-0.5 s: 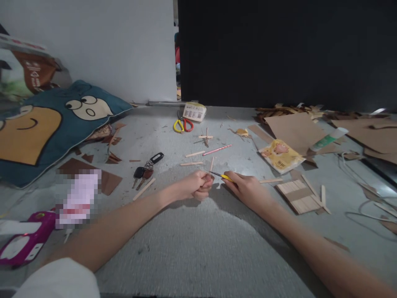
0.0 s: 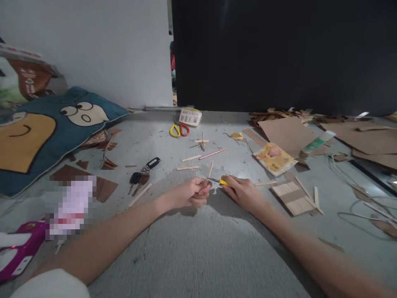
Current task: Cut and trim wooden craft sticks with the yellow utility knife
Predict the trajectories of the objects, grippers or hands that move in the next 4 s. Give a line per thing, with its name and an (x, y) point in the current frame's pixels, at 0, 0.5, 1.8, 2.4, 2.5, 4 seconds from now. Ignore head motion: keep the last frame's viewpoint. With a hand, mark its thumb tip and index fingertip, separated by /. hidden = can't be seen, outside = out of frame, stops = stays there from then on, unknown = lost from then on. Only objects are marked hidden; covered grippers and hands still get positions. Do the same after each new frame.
left hand: (209, 196)/(200, 192) (210, 197)/(200, 192) (211, 198)/(201, 195) (210, 197)/(203, 194) (210, 195)/(203, 193) (215, 174)/(206, 188)

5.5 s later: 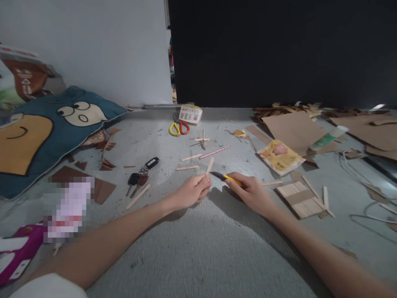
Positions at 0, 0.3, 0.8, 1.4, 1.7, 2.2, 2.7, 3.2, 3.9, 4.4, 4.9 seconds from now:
yellow utility knife: (230, 179) (232, 179) (230, 179) (230, 180) (235, 177) (219, 179) (229, 174) (226, 174) (231, 161) stops
short wooden craft stick: (209, 168) (209, 168) (211, 169) (212, 169) (218, 183) (202, 171) (210, 190) (204, 182) (207, 192) (205, 192) (205, 181)
left hand: (212, 177)/(204, 189) (212, 178)/(204, 189) (213, 177)/(205, 191) (213, 177)/(204, 190) (216, 188)/(202, 198) (203, 194)/(201, 178) (209, 210)/(207, 189) (205, 202)/(214, 188) (199, 188)/(200, 185) (196, 182)/(195, 189) (191, 182)/(193, 189)
right hand: (225, 180)/(228, 187) (227, 180)/(226, 183) (227, 182)/(224, 183) (227, 183)/(226, 187) (229, 178)/(227, 176) (217, 180)/(222, 187) (224, 176)/(227, 169) (224, 182)/(226, 170) (220, 158)/(223, 152) (221, 159)/(217, 158) (220, 160)/(216, 159)

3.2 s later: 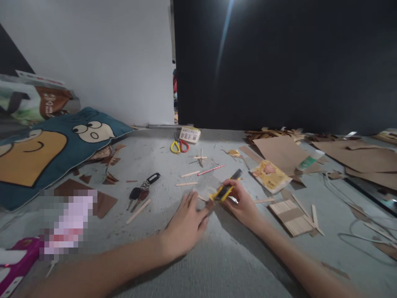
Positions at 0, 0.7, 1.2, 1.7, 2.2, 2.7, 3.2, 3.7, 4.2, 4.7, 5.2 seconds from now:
yellow utility knife: (224, 191) (228, 179) (230, 179) (230, 181) (234, 182) (239, 191) (238, 196) (227, 201) (223, 202) stops
short wooden craft stick: (203, 199) (206, 209) (204, 209) (204, 198) (207, 202) (208, 201) (205, 202) (199, 196) (199, 194) stops
left hand: (204, 219)/(213, 205) (198, 204)/(199, 202) (195, 198)/(194, 206) (191, 198)/(192, 205) (199, 199)/(207, 190) (206, 210)/(209, 202) (208, 210)/(207, 200) (203, 205)/(201, 197) (201, 203)/(201, 195) (200, 203)/(200, 195) (203, 204)/(202, 193)
right hand: (221, 198)/(224, 187) (218, 175)/(220, 170) (218, 177)/(215, 175) (218, 178)/(215, 177) (218, 177)/(222, 181) (222, 178)/(219, 177) (218, 184)/(221, 191) (207, 192)/(206, 195) (205, 194)/(204, 196) (204, 195)/(204, 196) (203, 192)/(205, 198)

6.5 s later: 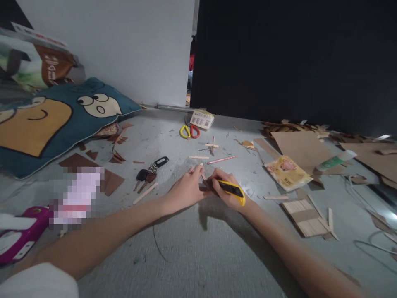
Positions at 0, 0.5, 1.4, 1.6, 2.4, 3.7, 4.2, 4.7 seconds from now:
yellow utility knife: (230, 188) (232, 179) (233, 172) (232, 171) (236, 179) (213, 185) (218, 179) (214, 186)
left hand: (209, 194)/(207, 172) (211, 193)/(206, 168) (212, 193)/(207, 172) (212, 193)/(207, 173) (211, 193)/(207, 172) (208, 194)/(206, 169) (209, 191)/(206, 178) (191, 166)/(196, 168)
right hand: (209, 180)/(213, 185) (212, 177)/(214, 181) (215, 174)/(214, 176) (215, 174)/(214, 176) (213, 176)/(215, 180) (212, 182)/(206, 182) (210, 172)/(216, 179) (206, 184)/(207, 182)

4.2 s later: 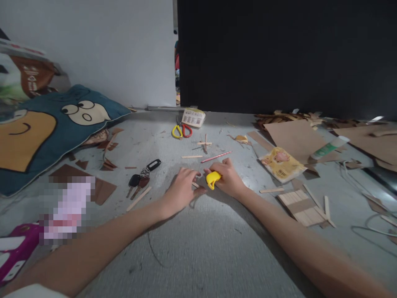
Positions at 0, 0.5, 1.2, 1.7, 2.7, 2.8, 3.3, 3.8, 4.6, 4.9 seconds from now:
yellow utility knife: (213, 178) (209, 186) (216, 175) (221, 200) (220, 201) (220, 201) (219, 186) (238, 175) (229, 177) (229, 177)
short wooden craft stick: (196, 185) (192, 181) (199, 169) (205, 170) (207, 168) (206, 169) (204, 176) (202, 182) (200, 185) (201, 185)
left hand: (205, 191)/(201, 178) (185, 167)/(190, 168) (194, 168)/(194, 174) (198, 172)/(203, 174) (196, 173)/(201, 174) (196, 172)/(201, 175) (199, 174)/(199, 181) (200, 184)/(205, 182) (203, 195)/(208, 176) (203, 195)/(208, 176)
right hand: (204, 171)/(210, 178) (201, 185)/(202, 182) (212, 170)/(209, 165) (209, 181)/(203, 170) (209, 180)/(200, 169) (208, 181)/(199, 172) (209, 172)/(208, 173) (222, 164)/(214, 163) (204, 178)/(204, 182) (204, 178)/(204, 183)

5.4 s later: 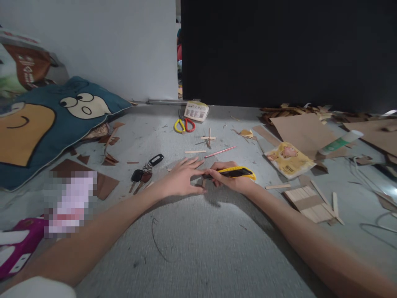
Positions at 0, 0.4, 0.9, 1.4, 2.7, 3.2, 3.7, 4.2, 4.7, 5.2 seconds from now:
yellow utility knife: (233, 172) (232, 169) (233, 173) (232, 181) (231, 164) (233, 181) (232, 174) (232, 169) (231, 167) (242, 165)
left hand: (206, 193)/(211, 172) (205, 194)/(209, 178) (206, 194)/(209, 175) (209, 193)/(206, 170) (212, 191)/(207, 175) (212, 191)/(208, 177) (212, 192)/(209, 178) (212, 192)/(209, 178) stops
right hand: (207, 171)/(211, 179) (206, 171)/(211, 178) (207, 173)/(210, 180) (207, 178)/(211, 185) (207, 168)/(212, 175) (209, 174)/(213, 184) (206, 172)/(213, 180) (208, 171)/(212, 176) (210, 171)/(211, 175) (218, 159)/(218, 168)

